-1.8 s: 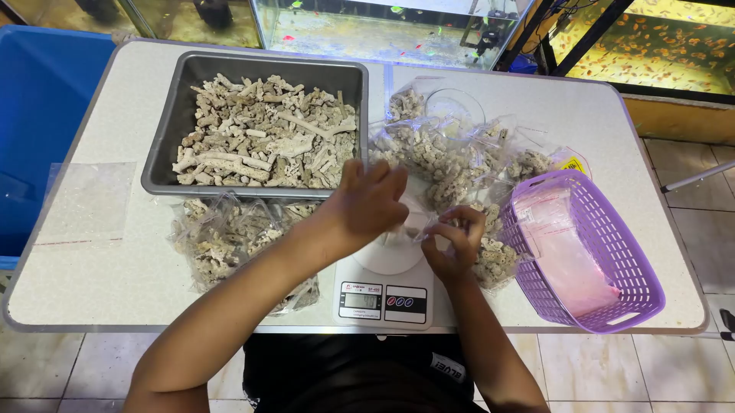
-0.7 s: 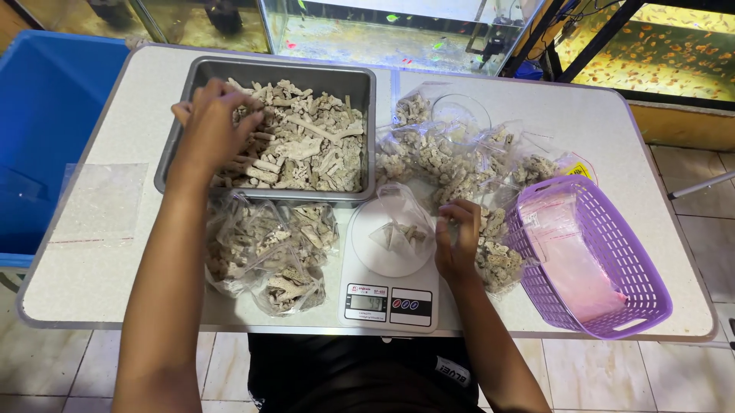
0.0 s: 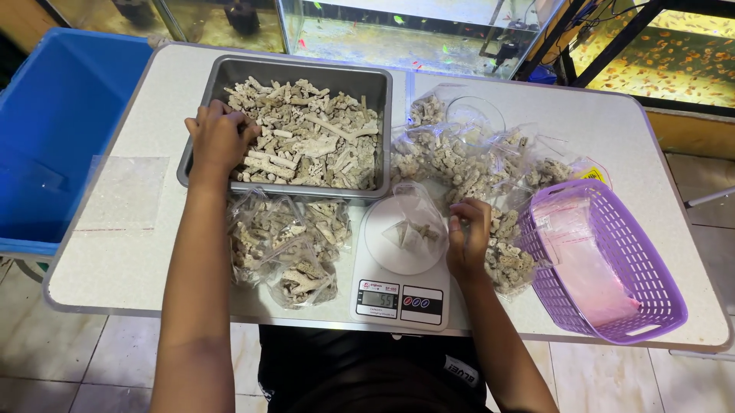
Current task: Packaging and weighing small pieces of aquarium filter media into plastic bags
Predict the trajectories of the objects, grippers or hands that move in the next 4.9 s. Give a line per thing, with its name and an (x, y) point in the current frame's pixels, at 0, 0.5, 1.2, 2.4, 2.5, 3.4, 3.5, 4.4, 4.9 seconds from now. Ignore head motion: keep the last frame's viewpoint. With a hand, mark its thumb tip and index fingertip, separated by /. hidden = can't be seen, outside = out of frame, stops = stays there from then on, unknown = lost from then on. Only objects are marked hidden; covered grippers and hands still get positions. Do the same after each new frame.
left hand: (256, 131)/(248, 127) (263, 133)/(258, 131) (413, 212)/(408, 211) (281, 91)/(268, 103) (269, 98)/(257, 104) (259, 98)/(248, 101) (261, 96)/(253, 98) (414, 216)/(404, 212) (406, 202)/(395, 199)
right hand: (456, 219)/(455, 209) (458, 216)/(456, 209) (460, 218)/(457, 209) (459, 220)/(454, 210) (461, 220)/(454, 210) (465, 223)/(453, 208) (465, 223)/(454, 208) (456, 231)/(451, 216) (445, 237)/(428, 237)

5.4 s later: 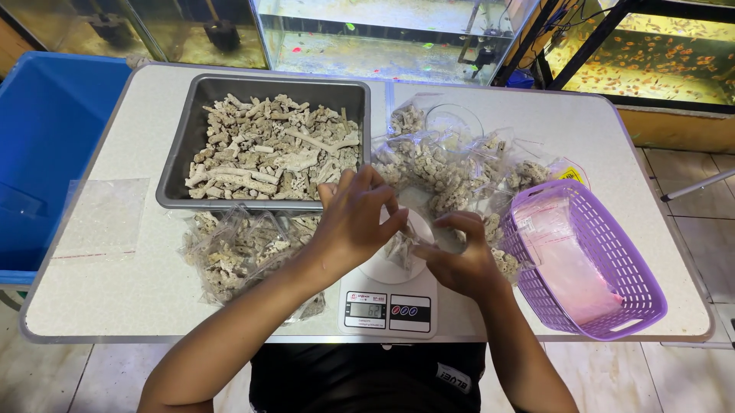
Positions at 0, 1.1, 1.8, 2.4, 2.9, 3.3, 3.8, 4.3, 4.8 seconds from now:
left hand: (407, 217)/(390, 221) (409, 218)/(392, 213) (375, 235)/(371, 229) (372, 241)/(368, 234) (341, 197)/(343, 182) (236, 153)/(233, 148) (246, 146)/(243, 144) (277, 135)/(268, 139) (280, 151)/(273, 144)
right hand: (433, 242)/(417, 252) (424, 239)/(425, 242) (444, 220)/(451, 229) (441, 223)/(433, 229) (455, 225)/(458, 211) (438, 236)/(443, 226) stops

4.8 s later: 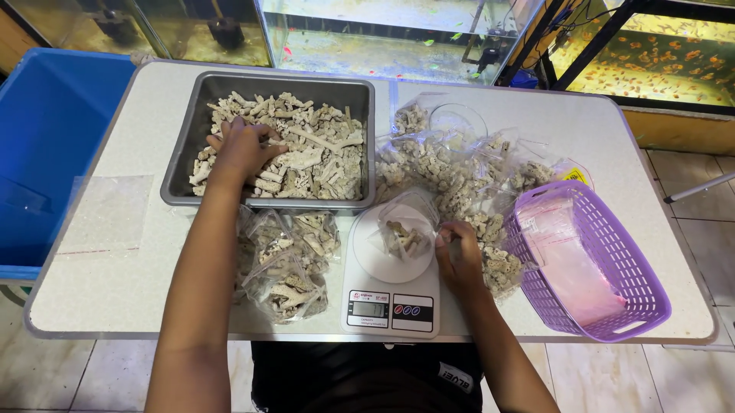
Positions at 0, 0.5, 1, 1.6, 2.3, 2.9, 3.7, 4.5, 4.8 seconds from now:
clear plastic bag partly filled with coral pieces: (405, 231) (405, 231) (405, 231) (405, 231) (405, 231) (405, 231) (419, 240) (411, 237) (413, 235)
brownish coral fragment: hidden hidden hidden hidden hidden (380, 182) hidden (401, 228) (399, 225)
left hand: (284, 149)/(276, 142) (290, 143)/(278, 140) (290, 147)/(280, 143) (290, 145)/(276, 144) (293, 145)/(279, 140) (386, 185)/(374, 175) (408, 225)/(401, 210) (378, 249)/(397, 238) (372, 229)/(398, 232)
right hand: (440, 236)/(445, 225) (440, 235)/(445, 225) (440, 235)/(443, 226) (440, 236)/(442, 227) (440, 235)/(441, 227) (446, 237)/(450, 224) (449, 236)/(434, 227) (437, 234)/(429, 236) (440, 225)/(436, 236)

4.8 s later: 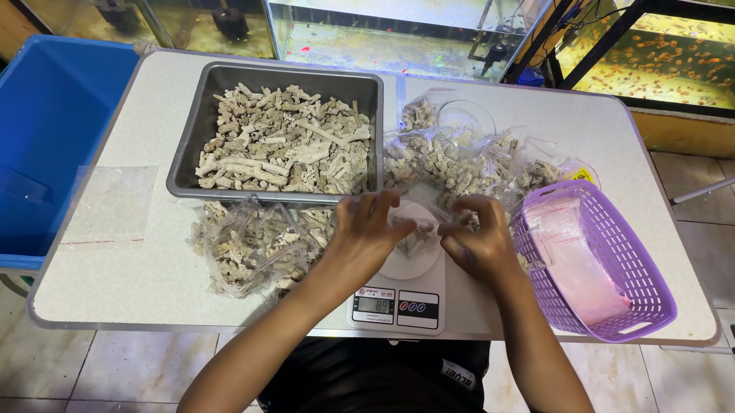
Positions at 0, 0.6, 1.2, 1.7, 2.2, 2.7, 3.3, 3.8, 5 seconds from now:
left hand: (379, 225)/(405, 229) (390, 232)/(404, 226) (421, 237)/(417, 227) (424, 232)/(419, 222) (421, 225)/(420, 207) (218, 233)/(208, 221) (165, 275)/(174, 260) (164, 273)/(177, 258) (164, 245)/(172, 246)
right hand: (447, 222)/(444, 233) (446, 216)/(449, 219) (443, 220)/(441, 223) (443, 221)/(441, 225) (453, 223)/(440, 231) (471, 252)/(485, 244) (435, 256)/(440, 237) (454, 257)/(454, 246) (447, 262)/(454, 249)

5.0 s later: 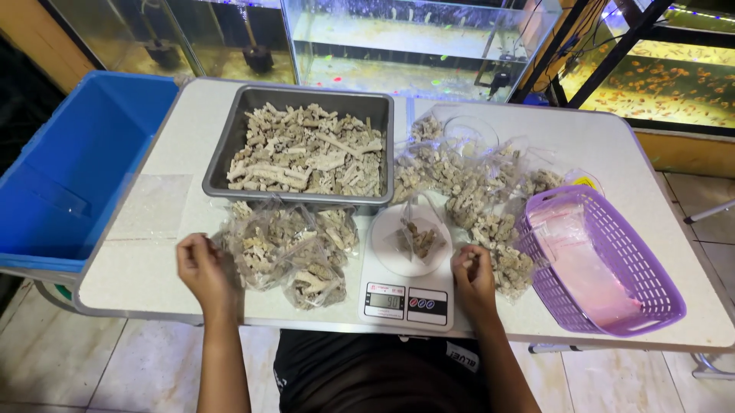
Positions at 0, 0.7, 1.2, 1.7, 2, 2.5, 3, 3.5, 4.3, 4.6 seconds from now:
left hand: (199, 235)/(205, 237) (253, 132)/(257, 136) (324, 133)/(311, 126) (423, 229)/(411, 219) (424, 233)/(415, 218) (416, 224)/(407, 218) (319, 137)/(307, 141) (281, 139)/(280, 131) (276, 123)/(273, 124) (338, 117)/(335, 116)

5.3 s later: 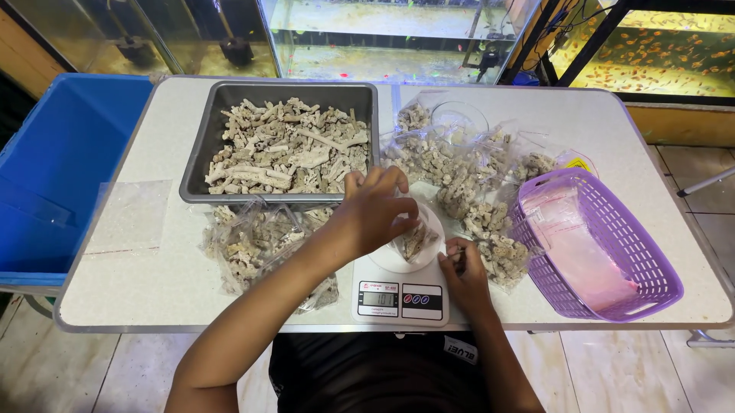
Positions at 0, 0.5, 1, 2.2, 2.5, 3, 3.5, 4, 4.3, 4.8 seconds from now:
left hand: (413, 225)/(406, 220) (407, 229)/(409, 224) (333, 151)/(323, 171) (277, 147)/(266, 145) (283, 156)/(272, 155) (288, 159)/(287, 150) (289, 156)/(287, 154) (289, 158)/(285, 156) (287, 152)/(283, 153) (280, 145)/(261, 156)

